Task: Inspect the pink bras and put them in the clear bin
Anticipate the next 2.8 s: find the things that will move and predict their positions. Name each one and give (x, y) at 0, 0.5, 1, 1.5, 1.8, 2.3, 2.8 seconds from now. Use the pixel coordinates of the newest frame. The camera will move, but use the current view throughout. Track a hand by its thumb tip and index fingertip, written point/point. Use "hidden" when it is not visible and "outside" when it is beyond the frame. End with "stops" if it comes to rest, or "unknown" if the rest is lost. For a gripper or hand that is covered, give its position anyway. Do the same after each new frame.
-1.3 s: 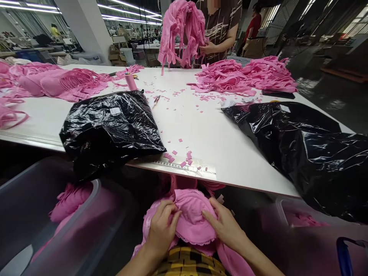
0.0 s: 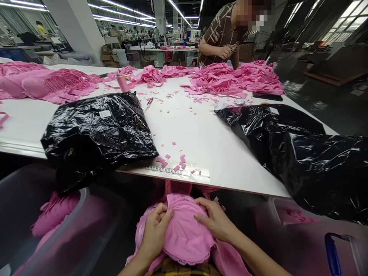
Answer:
pink bra: (189, 232) (188, 232) (187, 240) (186, 239) (186, 235) (185, 227) (183, 224)
left hand: (174, 209)/(169, 219) (176, 222)/(177, 228) (179, 239)/(178, 240) (186, 234)/(185, 235) (178, 233)/(173, 217) (167, 225)/(168, 232) (168, 218)/(160, 231)
right hand: (198, 216)/(193, 212) (196, 214)/(190, 201) (194, 230)/(186, 234) (192, 234)/(187, 240) (195, 227)/(193, 210) (194, 216)/(194, 223) (193, 210)/(189, 206)

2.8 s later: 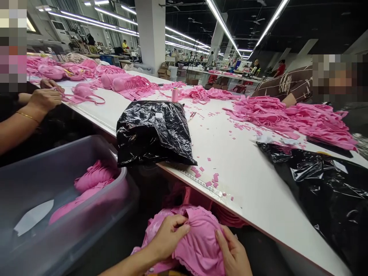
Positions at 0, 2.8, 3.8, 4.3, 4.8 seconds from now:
pink bra: (199, 241) (200, 236) (172, 205) (172, 205) (195, 229)
left hand: (190, 226)/(180, 234) (168, 206)/(172, 204) (167, 146)/(168, 145) (158, 142)/(161, 139) (169, 214)/(171, 215)

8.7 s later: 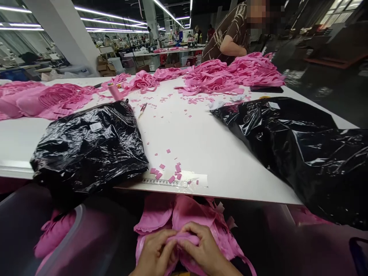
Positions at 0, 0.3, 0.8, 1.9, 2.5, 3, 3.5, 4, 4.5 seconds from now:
pink bra: (184, 215) (184, 215) (192, 222) (194, 221) (189, 217) (186, 223) (184, 226) (183, 230) (187, 231)
pink oval foam pad: (184, 240) (181, 243) (231, 255) (210, 245) hidden hidden hidden hidden hidden
left hand: (177, 241)/(181, 237) (177, 235)/(177, 247) (200, 237)/(199, 235) (196, 231)/(199, 237) (196, 229)/(197, 235) (188, 242)/(185, 256) (202, 246)/(197, 239) (201, 261)/(198, 246) (203, 262)/(198, 251)
right hand: (179, 240)/(179, 240) (178, 238)/(175, 247) (223, 256)/(217, 256) (218, 248)/(208, 242) (207, 239)/(199, 230) (204, 228)/(198, 223) (203, 235)/(196, 232) (207, 247)/(195, 241) (209, 255)/(199, 253)

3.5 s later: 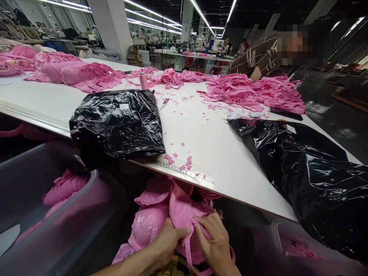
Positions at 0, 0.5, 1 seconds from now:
left hand: (196, 230)/(191, 224) (192, 242)/(190, 230) (194, 243)/(190, 234)
right hand: (198, 221)/(193, 217) (200, 231)/(191, 223) (201, 238)/(194, 232)

